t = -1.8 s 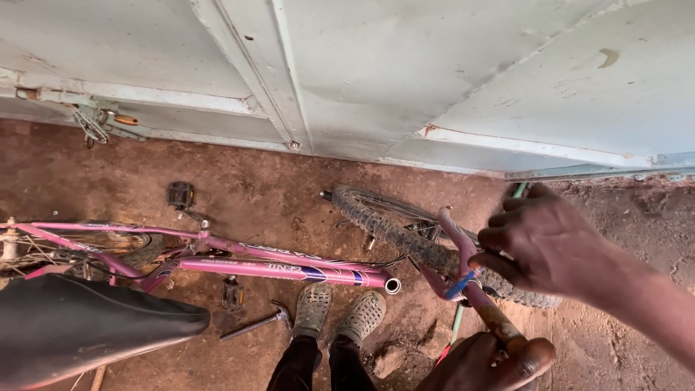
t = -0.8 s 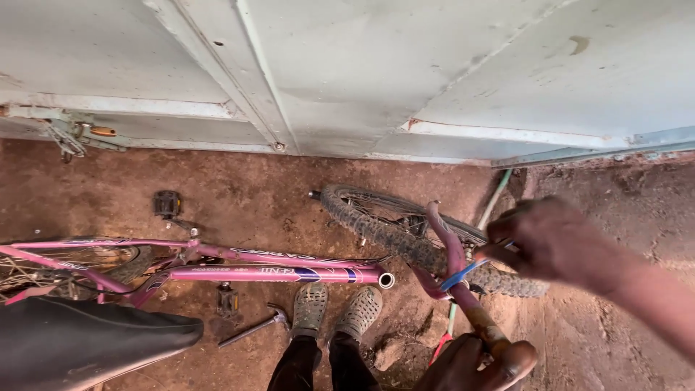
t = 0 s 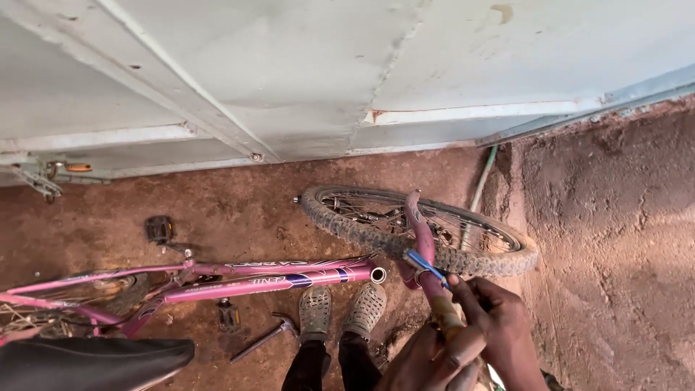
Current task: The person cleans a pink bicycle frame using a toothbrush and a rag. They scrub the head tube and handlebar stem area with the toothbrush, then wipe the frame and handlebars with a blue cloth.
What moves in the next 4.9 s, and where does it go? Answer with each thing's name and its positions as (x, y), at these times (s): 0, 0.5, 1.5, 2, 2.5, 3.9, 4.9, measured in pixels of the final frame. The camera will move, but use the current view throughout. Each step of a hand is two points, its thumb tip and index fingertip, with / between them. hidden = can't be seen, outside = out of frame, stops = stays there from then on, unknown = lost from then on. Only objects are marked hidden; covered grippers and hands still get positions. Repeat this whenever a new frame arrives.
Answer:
blue and white toothbrush: (434, 272) (533, 354) outside hidden hidden (451, 267) (474, 285)
dirty cut plastic bottle cup: hidden (477, 368) (520, 375) (519, 382) hidden hidden (505, 347)
pink bicycle fork with front wheel: (418, 231) (442, 229) (503, 253) (485, 246) (428, 244) (400, 249) (577, 247)
left hand: (470, 352)/(480, 329) (473, 341)/(468, 320) (503, 338)/(505, 327) (510, 342)/(502, 349) (492, 344)/(506, 349) (523, 345)/(531, 329) (539, 273)/(521, 280)
right hand: (454, 286)/(457, 315) (552, 385)/outside outside/(492, 388) unknown

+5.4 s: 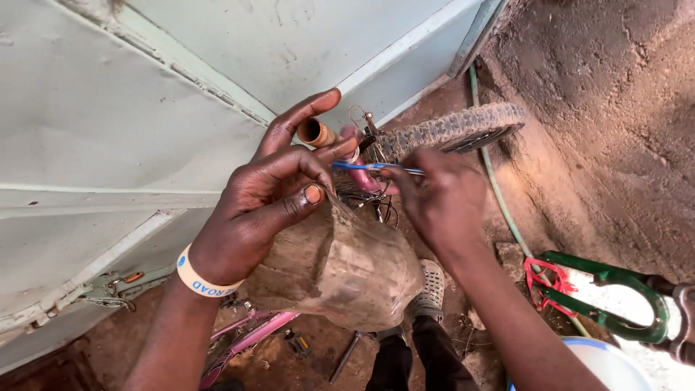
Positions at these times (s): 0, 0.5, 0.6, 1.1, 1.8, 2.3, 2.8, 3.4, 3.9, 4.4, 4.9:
blue and white toothbrush: (375, 166) (372, 202) (380, 189) (377, 194) (425, 168) (360, 178) (355, 205) (383, 198) (368, 190) (391, 287) (401, 280)
dirty cut plastic bottle cup: (337, 266) (350, 256) (359, 269) (375, 258) (364, 235) (357, 245) (350, 235) (360, 266) (310, 271) (276, 211) (270, 168)
pink bicycle fork with front wheel: (407, 143) (406, 145) (409, 149) (410, 146) (407, 144) (405, 149) (403, 144) (420, 147) (416, 144) (392, 133) (384, 127)
left hand: (319, 192)/(326, 198) (331, 190)/(341, 196) (337, 196)/(345, 202) (358, 190)/(366, 193) (337, 167)/(343, 176) (327, 178)/(337, 188) (319, 170)/(327, 179) (353, 195)/(364, 204) (289, 190)/(309, 197) (244, 139)/(257, 137) (235, 124)/(246, 129)
right hand: (386, 167)/(400, 169) (411, 226)/(402, 224) (382, 191)/(391, 204) (394, 201)/(405, 211) (428, 175)/(438, 186) (387, 221)/(384, 221) (387, 254)/(390, 267) (397, 235)/(400, 243) (405, 229)/(407, 232) (395, 299)/(406, 310) (407, 293)/(414, 302)

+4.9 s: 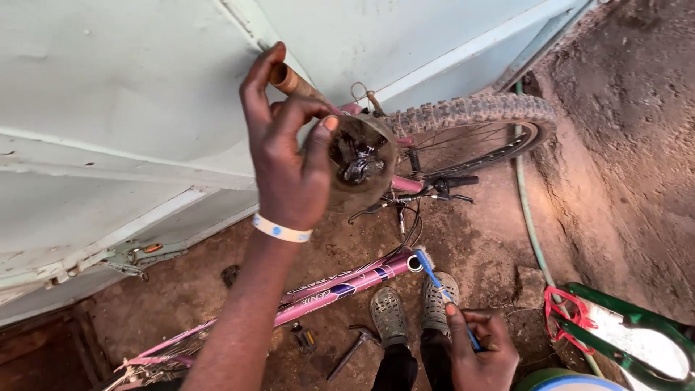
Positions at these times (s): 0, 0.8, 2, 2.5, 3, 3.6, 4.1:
blue and white toothbrush: (445, 295) (396, 321) hidden outside (407, 378) (403, 274) (392, 259)
dirty cut plastic bottle cup: (353, 161) (354, 267) (414, 353) outside (365, 363) (370, 337) (360, 341)
pink bicycle fork with front wheel: (429, 133) (404, 144) stops
left hand: (329, 109)/(333, 116) (328, 246)/(329, 247) (398, 343)/(396, 345) outside (352, 358)/(352, 359) (358, 322)/(354, 324) (351, 331)/(345, 332)
right hand: (451, 310)/(456, 321) (405, 336)/(411, 333) (420, 377)/(416, 377) outside outside/(424, 389) (406, 276)/(401, 275) (389, 270)/(389, 261)

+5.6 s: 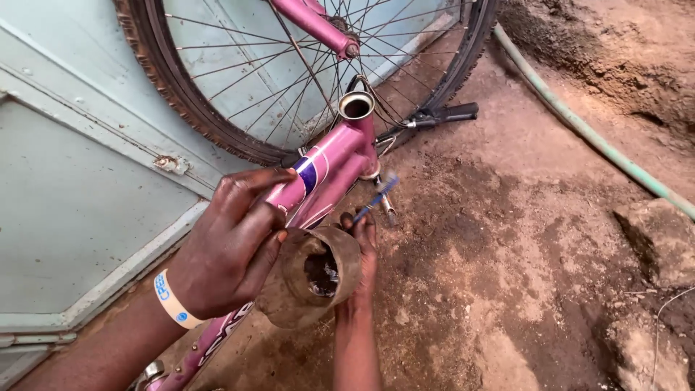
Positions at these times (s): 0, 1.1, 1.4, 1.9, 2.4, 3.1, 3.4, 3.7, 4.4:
blue and white toothbrush: (372, 202) (385, 124) (392, 179) (365, 205) (361, 195) (361, 208) (361, 201) (363, 209) hidden
dirty cut plastic bottle cup: (311, 275) (285, 306) (283, 315) (282, 305) stops
left hand: (280, 229)/(276, 229) (249, 257)/(248, 262) (250, 263)/(249, 268) (248, 254)/(248, 256) stops
right hand: (356, 226)/(360, 215) (388, 153)/(350, 149) (362, 168)/(358, 172) (379, 205)/(338, 201) (364, 208)/(349, 201) (364, 214)/(345, 216) (362, 209)/(349, 200) (364, 219)/(346, 213) (338, 218)/(331, 213)

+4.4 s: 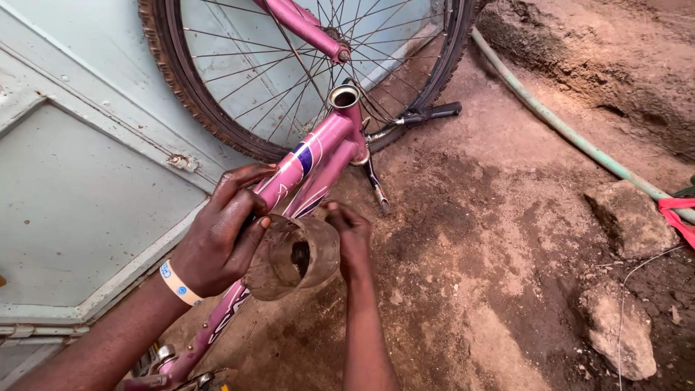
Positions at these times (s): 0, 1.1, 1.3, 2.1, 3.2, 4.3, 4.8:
blue and white toothbrush: hidden hidden (358, 180) (367, 188) (329, 171) (327, 170) (336, 171)
dirty cut plastic bottle cup: (293, 256) (288, 249) (295, 254) (325, 240) (351, 204) (346, 208) (341, 220)
left hand: (265, 215)/(262, 218) (268, 209)/(259, 213) (272, 210)/(264, 214) (308, 198)/(296, 196) (338, 162)/(366, 140) (348, 163)/(363, 142) (332, 194)/(344, 156)
right hand: (338, 205)/(332, 201) (324, 206)/(323, 199) (348, 193)/(345, 192) (357, 200)/(349, 193) (345, 211)/(337, 196) (326, 203)/(307, 187) (337, 196)/(321, 176)

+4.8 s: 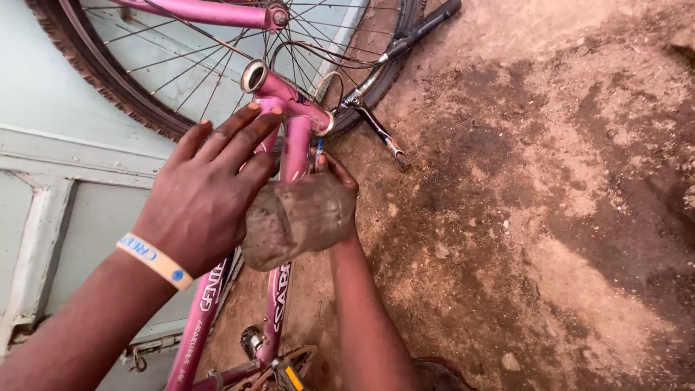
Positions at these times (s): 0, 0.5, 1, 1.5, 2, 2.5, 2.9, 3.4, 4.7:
blue and white toothbrush: (319, 152) (318, 178) (338, 190) (340, 170) (390, 197) (441, 344) outside outside outside
dirty cut plastic bottle cup: (298, 219) (295, 278) (304, 271) (317, 259) (348, 268) (367, 315) outside outside outside
left hand: (278, 196)/(276, 152) (215, 278)/(234, 236) (223, 275)/(239, 241) (235, 282)/(243, 255) (247, 302)/(246, 287) (218, 345)/(226, 328) outside unknown
right hand: (327, 177)/(307, 162) (324, 165)/(322, 158) (339, 178)/(325, 180) (358, 171)/(345, 177) (398, 183)/(381, 185) (437, 326)/(427, 322) outside outside outside

